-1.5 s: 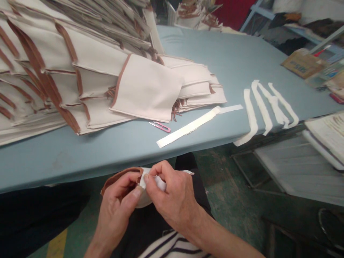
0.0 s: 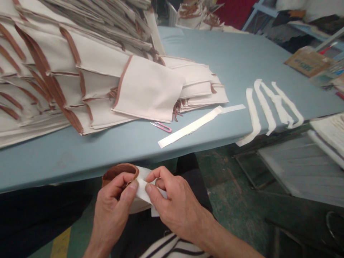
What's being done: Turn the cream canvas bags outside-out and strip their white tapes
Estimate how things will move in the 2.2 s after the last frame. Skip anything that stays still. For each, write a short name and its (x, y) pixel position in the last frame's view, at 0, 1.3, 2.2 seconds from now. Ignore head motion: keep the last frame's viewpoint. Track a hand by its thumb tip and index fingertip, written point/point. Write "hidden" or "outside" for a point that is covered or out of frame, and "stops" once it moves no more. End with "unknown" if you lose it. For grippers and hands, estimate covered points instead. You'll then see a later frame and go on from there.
cream canvas bag with brown trim: (135, 189) (149, 204) (163, 201)
short white tape strip: (149, 191) (170, 214) (169, 223)
left hand: (135, 180)/(136, 189) (160, 192)/(161, 204) (153, 188)/(150, 216)
right hand: (146, 187)/(147, 186) (142, 240)/(140, 185) (154, 213)/(167, 200)

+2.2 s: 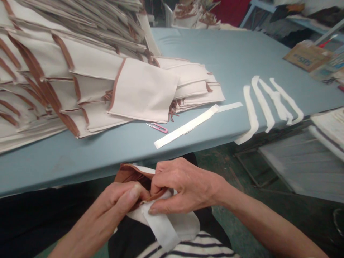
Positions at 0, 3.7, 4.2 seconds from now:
right hand: (146, 214)/(160, 201) (184, 150)/(184, 159) (192, 145)/(191, 150)

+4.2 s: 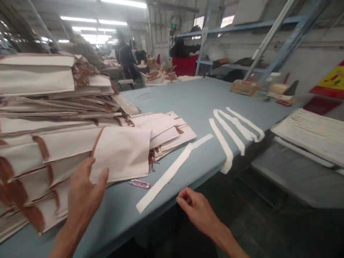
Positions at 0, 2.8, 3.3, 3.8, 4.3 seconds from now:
cream canvas bag with brown trim: (121, 153) outside outside outside outside
right hand: (179, 198)/(180, 204) outside outside outside outside

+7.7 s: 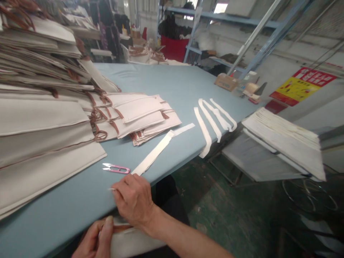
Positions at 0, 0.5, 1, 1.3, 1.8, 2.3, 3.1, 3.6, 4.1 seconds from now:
cream canvas bag with brown trim: hidden hidden (165, 219) (168, 192) (168, 193) (169, 193) (163, 195) (163, 194) (167, 194)
short white tape strip: (183, 129) (183, 129) (183, 129) (186, 127) (180, 130) (189, 124) (177, 163) (163, 165) hidden
right hand: (112, 191)/(113, 192) (108, 194)/(112, 191) (176, 135)/(177, 130) (174, 136)/(174, 129) (182, 130)/(183, 128) (188, 122)/(189, 119) (175, 154)/(178, 162) (163, 162)/(166, 165) unknown

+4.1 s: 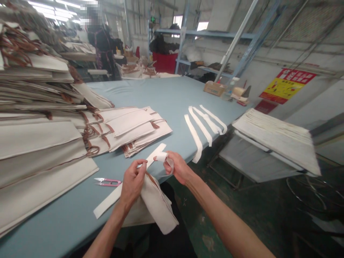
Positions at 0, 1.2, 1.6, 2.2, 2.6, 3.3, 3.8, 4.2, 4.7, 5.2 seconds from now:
cream canvas bag with brown trim: (158, 204) outside outside outside outside outside outside outside outside outside
short white tape strip: hidden (133, 226) outside outside outside (111, 243) outside outside (111, 255) (113, 257)
left hand: (148, 162)/(147, 165) (115, 233)/(120, 211) outside outside outside outside outside/(107, 257) outside outside outside

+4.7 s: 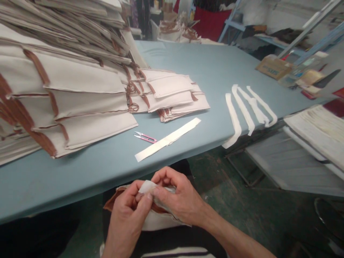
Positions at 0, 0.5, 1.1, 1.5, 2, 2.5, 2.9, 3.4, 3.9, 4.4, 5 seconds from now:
cream canvas bag with brown trim: (153, 215) (149, 216) (144, 214) (144, 207) (139, 209) (132, 213) (134, 211) (137, 211) (139, 206) (136, 209) (133, 213)
short white tape strip: (150, 188) (150, 190) (146, 201) (166, 235) (145, 218) (137, 214) (138, 211) (141, 208) (144, 206) (143, 215) (148, 220)
left hand: (156, 191)/(153, 195) (131, 188)/(136, 190) (134, 217)/(132, 235) (135, 203)/(137, 221) (133, 201)/(138, 223) (127, 202)/(135, 221) (130, 200)/(140, 210) (134, 198)/(140, 215) (142, 206)/(143, 213) (136, 206)/(137, 220) (148, 215)/(154, 215)
right hand: (150, 190)/(152, 188) (150, 185)/(154, 190) (144, 194)/(148, 201) (157, 223)/(167, 224) (149, 211)/(157, 221) (142, 205)/(148, 214) (143, 203)/(148, 213) (147, 201)/(153, 210) (147, 200)/(154, 209) (142, 209)/(147, 211) (147, 202)/(148, 212)

